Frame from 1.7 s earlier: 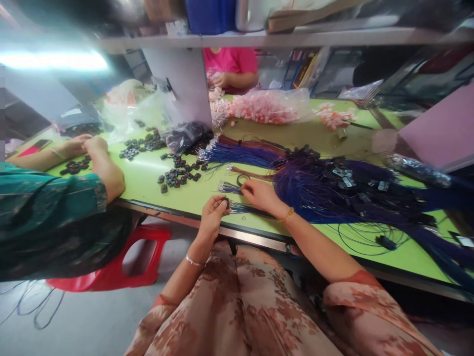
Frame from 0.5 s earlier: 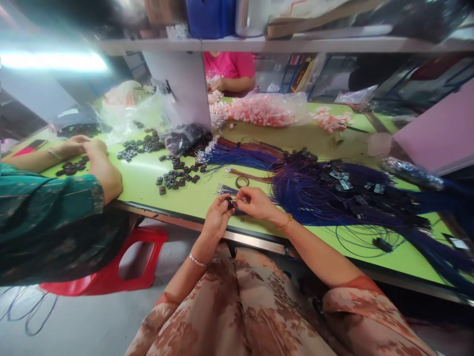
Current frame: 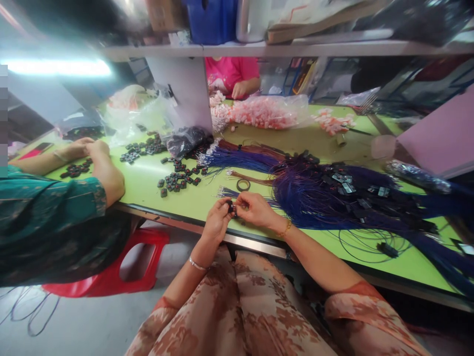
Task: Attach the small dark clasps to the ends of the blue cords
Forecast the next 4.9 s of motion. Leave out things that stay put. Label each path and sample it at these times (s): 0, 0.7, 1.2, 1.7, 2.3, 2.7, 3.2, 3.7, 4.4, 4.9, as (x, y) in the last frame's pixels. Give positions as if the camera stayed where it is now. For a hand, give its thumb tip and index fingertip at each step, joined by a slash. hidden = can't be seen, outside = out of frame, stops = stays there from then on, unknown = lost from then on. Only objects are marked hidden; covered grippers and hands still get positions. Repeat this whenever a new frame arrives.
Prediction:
small black clasp: (230, 208) (231, 200) (230, 200) (232, 201) (238, 198) (238, 198) (239, 199) (241, 200) (241, 201) (306, 170)
dark blue cord with metal tip: (238, 206) (248, 204) (248, 203) (250, 203) hidden hidden hidden hidden hidden hidden
brown cord with metal tip: hidden hidden (248, 177) (236, 174) (245, 193) (246, 196) (246, 198) (247, 200) (249, 201) hidden
left hand: (230, 204)/(229, 200) (234, 198)/(230, 197) (234, 198)/(231, 198) (235, 199)/(231, 198) (237, 196)/(235, 194) (237, 197)/(235, 194) (240, 197)/(237, 195) (242, 199)/(239, 197) (240, 197)/(237, 196) (209, 185)/(209, 179)
right hand: (237, 209)/(239, 209) (242, 191)/(241, 194) (254, 176)/(253, 177) (238, 174)/(237, 175) (245, 194)/(250, 199) (244, 195)/(249, 199) (245, 197)/(247, 200) (246, 200)/(248, 203) (251, 200)/(252, 201) (305, 175)/(313, 174)

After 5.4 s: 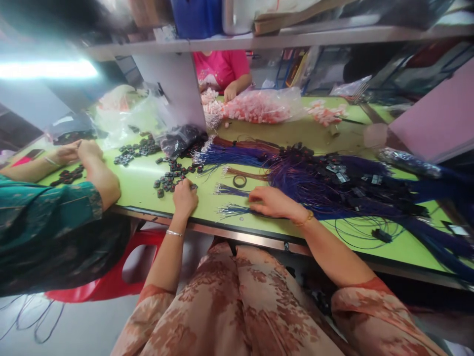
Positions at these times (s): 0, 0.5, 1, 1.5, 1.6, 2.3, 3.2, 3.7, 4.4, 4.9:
small black clasp: (193, 187) (206, 193) (221, 202) (224, 202) (224, 202) (226, 204) stops
blue cord with metal tip: hidden (245, 206) (229, 204) (232, 204) (231, 204) (233, 206) (243, 209) (243, 209) (245, 209) hidden
dark blue cord with metal tip: hidden hidden hidden hidden hidden hidden (241, 191) (241, 191) (225, 183) (233, 196)
left hand: (194, 189)/(194, 184) (209, 197)/(205, 190) (220, 203)/(220, 196) (224, 204)/(222, 198) (225, 204)/(222, 199) (227, 205)/(223, 201) (228, 205)/(224, 202) (228, 205)/(224, 202) (233, 206)/(229, 202) (229, 203)/(227, 199)
right hand: (256, 203)/(255, 201) (251, 206)/(253, 208) (231, 204)/(233, 208) (231, 205)/(235, 209) (232, 206)/(234, 209) (233, 207)/(234, 209) (243, 192)/(243, 194) (247, 190)/(247, 190) (226, 184)/(225, 185) (232, 197)/(233, 199)

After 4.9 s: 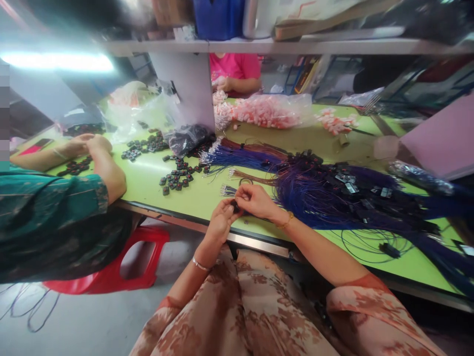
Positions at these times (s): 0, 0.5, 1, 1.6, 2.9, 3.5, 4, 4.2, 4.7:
small black clasp: (234, 206) (234, 207) (235, 206) (239, 199) (240, 201) (239, 203) (240, 202) (241, 202) (260, 220)
dark blue cord with metal tip: (239, 199) (242, 205) (243, 205) (257, 201) hidden hidden hidden hidden hidden
brown cord with metal tip: hidden hidden hidden (251, 175) (246, 195) (248, 200) (247, 200) (249, 202) hidden
left hand: (235, 205)/(233, 202) (235, 206)/(233, 202) (238, 206)/(234, 202) (242, 199)/(237, 197) (240, 200)/(237, 198) (240, 200)/(238, 197) (244, 202)/(239, 198) (243, 202)/(238, 199) (289, 236)/(294, 224)
right hand: (239, 200)/(239, 202) (244, 209)/(246, 210) (242, 209)/(243, 210) (252, 178)/(250, 180) (247, 195)/(247, 196) (247, 201)/(249, 203) (245, 201)/(245, 203) (246, 202)/(246, 203) (259, 186)/(257, 189)

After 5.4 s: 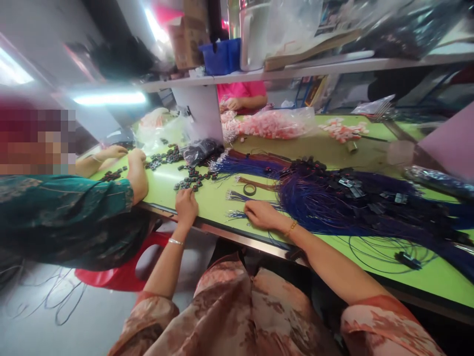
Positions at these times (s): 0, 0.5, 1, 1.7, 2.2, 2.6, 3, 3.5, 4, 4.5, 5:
small black clasp: hidden (190, 192) (227, 204) (235, 208) (236, 210) (236, 212) (235, 206) stops
blue cord with metal tip: hidden (240, 203) (241, 206) (242, 208) (242, 210) (243, 212) (251, 215) hidden hidden hidden hidden
dark blue cord with metal tip: hidden hidden hidden hidden hidden hidden (249, 197) (238, 191) (245, 205) stops
left hand: (195, 194)/(197, 190) (193, 196)/(192, 192) (229, 208)/(228, 199) (234, 208)/(234, 202) (237, 209)/(234, 206) (238, 210)/(233, 207) (236, 205)/(233, 203) stops
right hand: (249, 212)/(248, 215) (243, 206)/(241, 207) (241, 208)/(242, 210) (242, 211)/(246, 215) (241, 212)/(243, 216) (241, 211)/(242, 215) (252, 199)/(252, 199) (239, 194)/(239, 196) (244, 208)/(246, 208) stops

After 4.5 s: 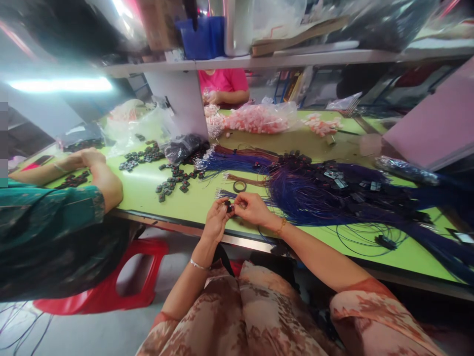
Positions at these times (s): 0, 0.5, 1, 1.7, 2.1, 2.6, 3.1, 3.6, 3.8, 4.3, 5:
dark blue cord with metal tip: (236, 205) (235, 204) (235, 205) (234, 206) (235, 206) (236, 207) (249, 203) (249, 202) (248, 202) hidden hidden
brown cord with metal tip: hidden hidden hidden hidden hidden hidden (245, 179) (242, 176) (233, 176) (241, 197) (242, 199)
right hand: (234, 208)/(237, 209) (232, 207)/(235, 209) (232, 207)/(234, 209) (233, 208)/(234, 208) (233, 208)/(234, 210) (233, 209)/(233, 211) (247, 180)/(247, 181) (243, 175)/(242, 177) (234, 179)/(234, 181) (241, 198)/(242, 200) (241, 201)/(240, 203)

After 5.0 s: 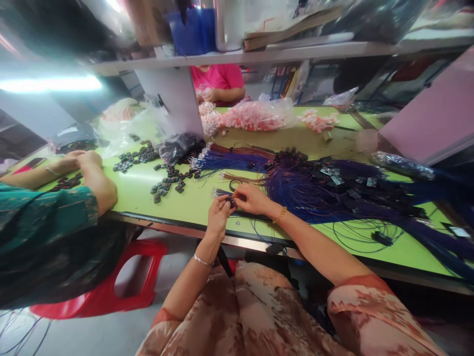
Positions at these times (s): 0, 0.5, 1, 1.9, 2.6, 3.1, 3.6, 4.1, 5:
small black clasp: (231, 201) (231, 199) (254, 163) hidden hidden hidden hidden hidden hidden
small black clasp: hidden hidden hidden hidden hidden hidden hidden (189, 199) (211, 213)
blue cord with metal tip: hidden hidden hidden hidden hidden hidden (237, 214) (230, 211) (218, 213)
left hand: (232, 201)/(228, 198) (232, 200)/(228, 196) (236, 203)/(232, 197) (241, 211)/(242, 203) (244, 214)/(245, 207) (245, 220)/(248, 212) (184, 193)/(184, 189) (196, 202)/(192, 193) (210, 212)/(212, 205)
right hand: (236, 200)/(236, 202) (236, 205)/(232, 198) (256, 170)/(256, 160) (277, 232)/(270, 213) (321, 193)/(323, 180) (273, 189)/(273, 172) (241, 211)/(241, 213) (234, 211)/(235, 214) (220, 214)/(222, 218)

